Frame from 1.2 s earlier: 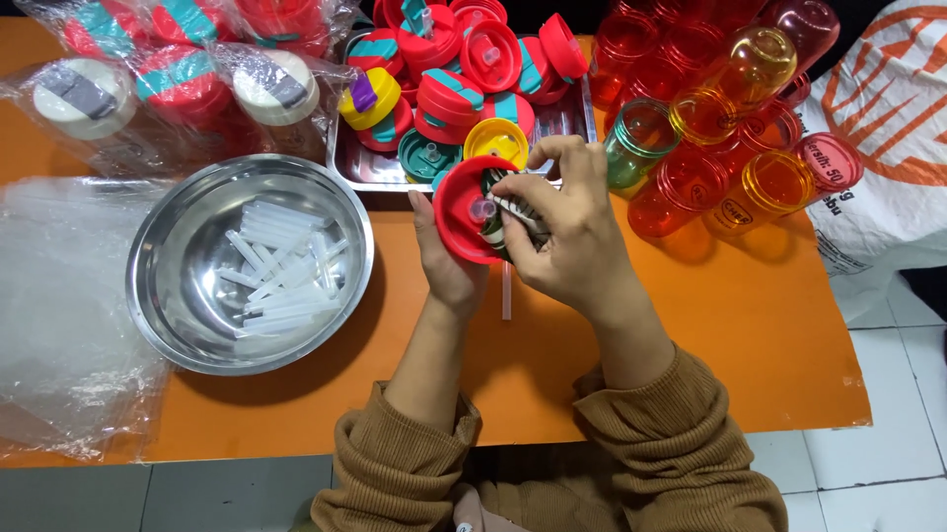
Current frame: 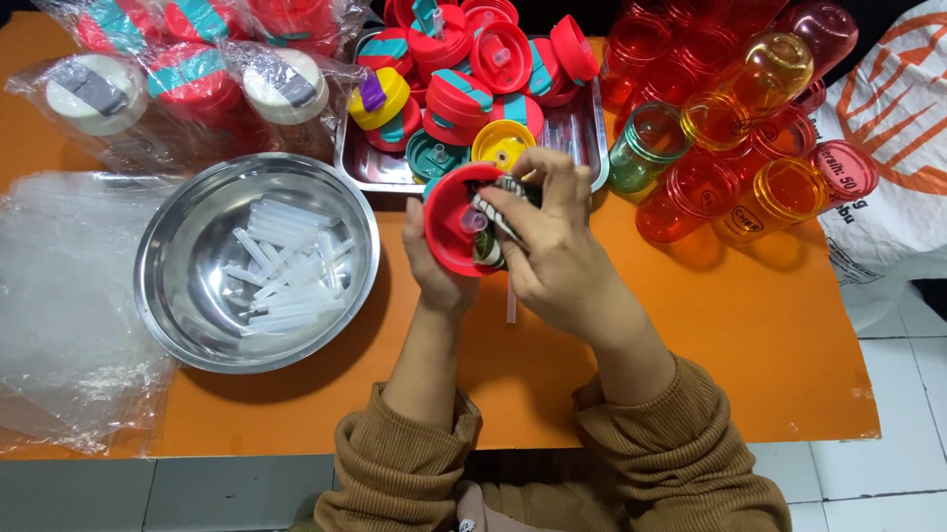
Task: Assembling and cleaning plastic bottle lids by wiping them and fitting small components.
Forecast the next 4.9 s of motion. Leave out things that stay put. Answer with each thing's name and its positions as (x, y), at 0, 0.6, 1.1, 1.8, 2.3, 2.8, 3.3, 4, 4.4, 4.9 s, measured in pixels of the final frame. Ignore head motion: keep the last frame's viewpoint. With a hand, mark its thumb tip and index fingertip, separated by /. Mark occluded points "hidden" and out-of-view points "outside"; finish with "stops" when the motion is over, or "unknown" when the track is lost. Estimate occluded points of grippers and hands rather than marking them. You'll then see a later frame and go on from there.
red plastic bottle lid: (471, 220) (455, 211) (463, 207) (483, 211) (499, 227) (481, 218) (470, 214) (464, 189) (485, 201) (477, 209)
green and white patterned cloth: (500, 222) (458, 273) (453, 264) (499, 260) (517, 212) (508, 213) (470, 272) (488, 233) (536, 201) (490, 257)
left hand: (406, 200)/(472, 173) (373, 191)/(455, 188) (391, 201)/(459, 169) (422, 194)/(465, 144) (458, 194)/(522, 163) (433, 190)/(498, 170) (403, 205)/(463, 174) (409, 233)/(429, 143) (423, 198)/(493, 160) (414, 200)/(482, 154)
right hand: (496, 223)/(483, 203) (472, 275)/(456, 255) (471, 276)/(448, 246) (541, 282)/(488, 251) (558, 217)/(503, 198) (544, 223)/(493, 193) (466, 310)/(467, 259) (505, 234)/(493, 221) (561, 200)/(524, 208) (495, 265)/(492, 247)

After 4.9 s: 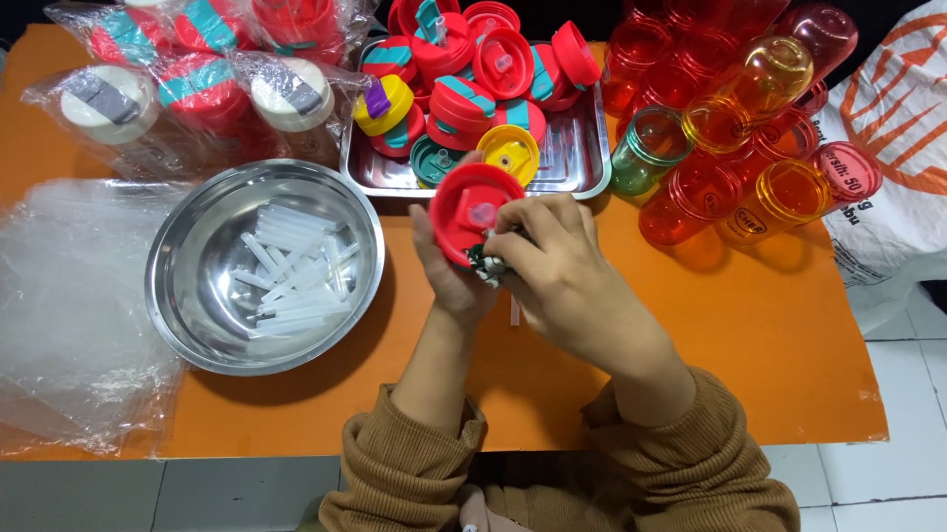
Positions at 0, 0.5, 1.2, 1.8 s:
green and white patterned cloth: (490, 260) (526, 231) (529, 245) (537, 194)
left hand: (414, 205)/(481, 159) (431, 209)/(468, 164) (407, 201)/(491, 156) (432, 194)/(508, 185)
right hand: (495, 268)/(491, 250) (562, 236)/(513, 224) (528, 241)/(520, 230) (581, 215)/(516, 195)

